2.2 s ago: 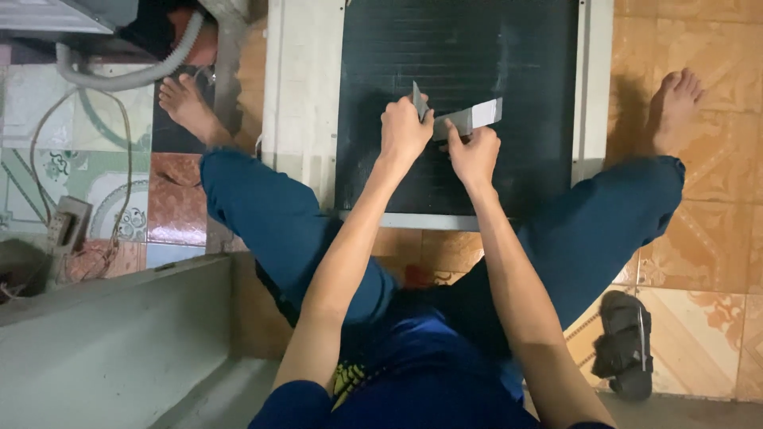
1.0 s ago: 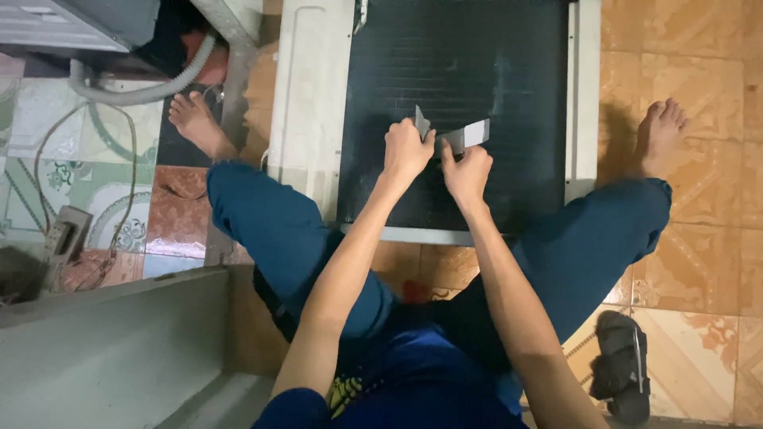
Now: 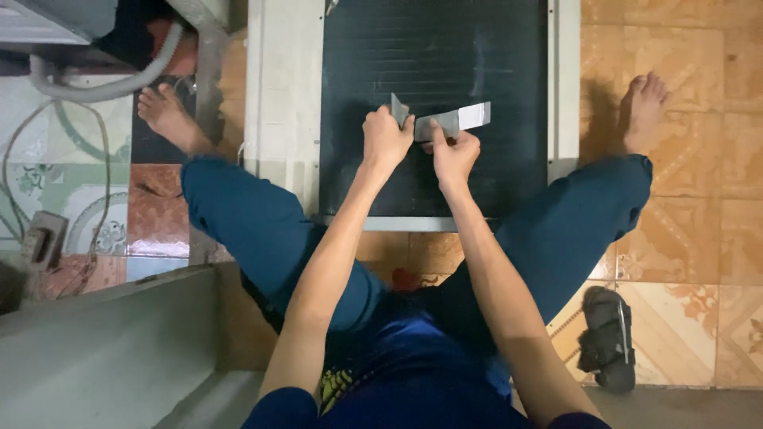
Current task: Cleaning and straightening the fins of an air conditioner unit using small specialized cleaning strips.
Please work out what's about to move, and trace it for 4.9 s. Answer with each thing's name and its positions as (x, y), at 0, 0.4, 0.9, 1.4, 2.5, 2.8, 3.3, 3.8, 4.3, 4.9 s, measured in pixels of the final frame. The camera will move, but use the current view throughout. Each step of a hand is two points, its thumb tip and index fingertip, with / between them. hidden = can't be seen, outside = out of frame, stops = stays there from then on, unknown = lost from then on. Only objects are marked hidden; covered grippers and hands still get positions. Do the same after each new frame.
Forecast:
plain gray cleaning strip: (398, 110) (405, 112) (394, 131) (393, 130) (382, 135) (392, 142) (396, 146) stops
gray cleaning strip with white label: (454, 122) (455, 116) (462, 127) (467, 127) (435, 137) (427, 137) (422, 136) stops
left hand: (413, 113)/(401, 112) (411, 122)/(401, 123) (413, 120)/(394, 125) (410, 120)/(405, 120) (380, 123)/(396, 101) (379, 149)/(367, 94) (386, 139)/(361, 100) (388, 146)/(365, 99) stops
right hand: (432, 119)/(429, 138) (434, 119)/(432, 133) (440, 122)/(439, 132) (451, 121)/(453, 132) (446, 124)/(438, 97) (445, 142)/(449, 95) (437, 139)/(458, 99) (425, 138)/(455, 97) stops

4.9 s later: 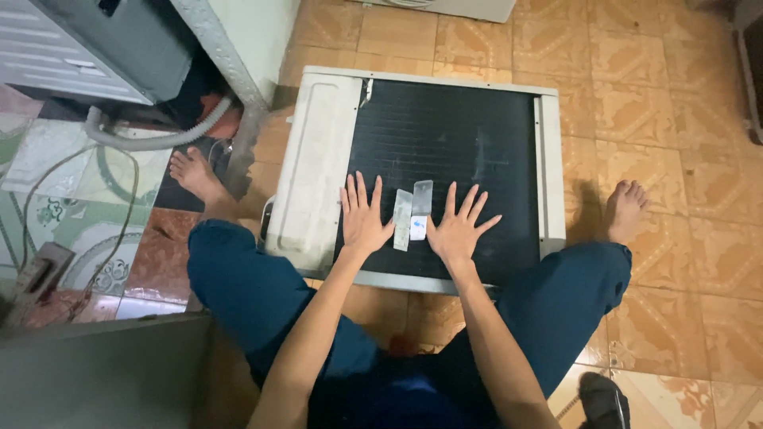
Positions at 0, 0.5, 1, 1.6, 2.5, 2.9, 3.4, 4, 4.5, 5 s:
plain gray cleaning strip: (402, 220) (406, 220) (406, 225) (426, 211) (384, 192) (382, 189) (379, 186) (380, 188) (383, 208) (389, 205)
gray cleaning strip with white label: (421, 210) (422, 210) (424, 210) (443, 205) (479, 196) (474, 195) (475, 195) (474, 197) (471, 204) (441, 211)
left hand: (393, 217)/(379, 176) (393, 212)/(406, 182) (397, 210)/(405, 192) (397, 205)/(403, 199) (417, 206)/(397, 175) (414, 200)/(398, 168) (404, 193)/(390, 169) (406, 195)/(392, 177) (394, 186)/(401, 173) (390, 196)/(387, 165)
right hand: (427, 213)/(454, 182) (433, 219)/(425, 186) (434, 217)/(435, 182) (442, 210)/(447, 184) (451, 181)/(455, 205) (443, 184)/(448, 198) (436, 182)/(449, 193) (448, 188)/(452, 195) (454, 184)/(452, 184) (445, 200)/(457, 169)

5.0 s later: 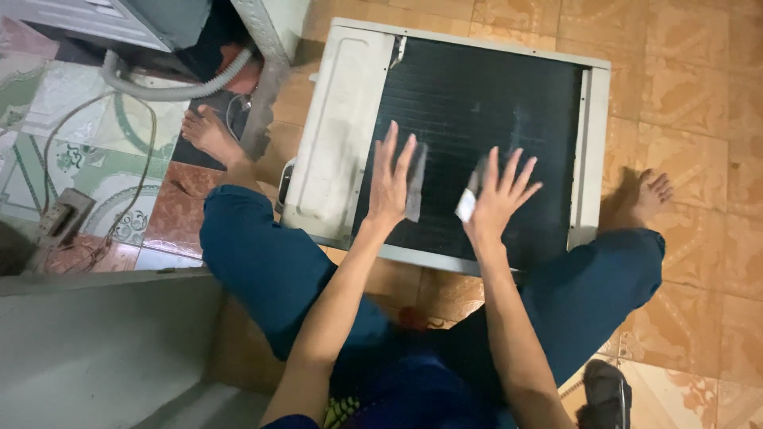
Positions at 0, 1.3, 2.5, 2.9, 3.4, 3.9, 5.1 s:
plain gray cleaning strip: (416, 182) (415, 180) (408, 209) (408, 208) (421, 188) (419, 169) (417, 173)
gray cleaning strip with white label: (471, 193) (464, 182) (475, 155) (473, 156) (473, 157) (474, 160) (473, 166)
left hand: (417, 172)/(420, 139) (402, 190)/(392, 141) (393, 215)/(397, 165) (391, 214)/(398, 165) (404, 197)/(411, 146) (406, 177)/(413, 126) (403, 179)/(410, 132)
right hand: (476, 182)/(493, 150) (466, 191)/(507, 162) (477, 165)/(514, 134) (478, 166)/(513, 133) (475, 166)/(513, 137) (474, 164)/(516, 139) (475, 179)/(516, 146)

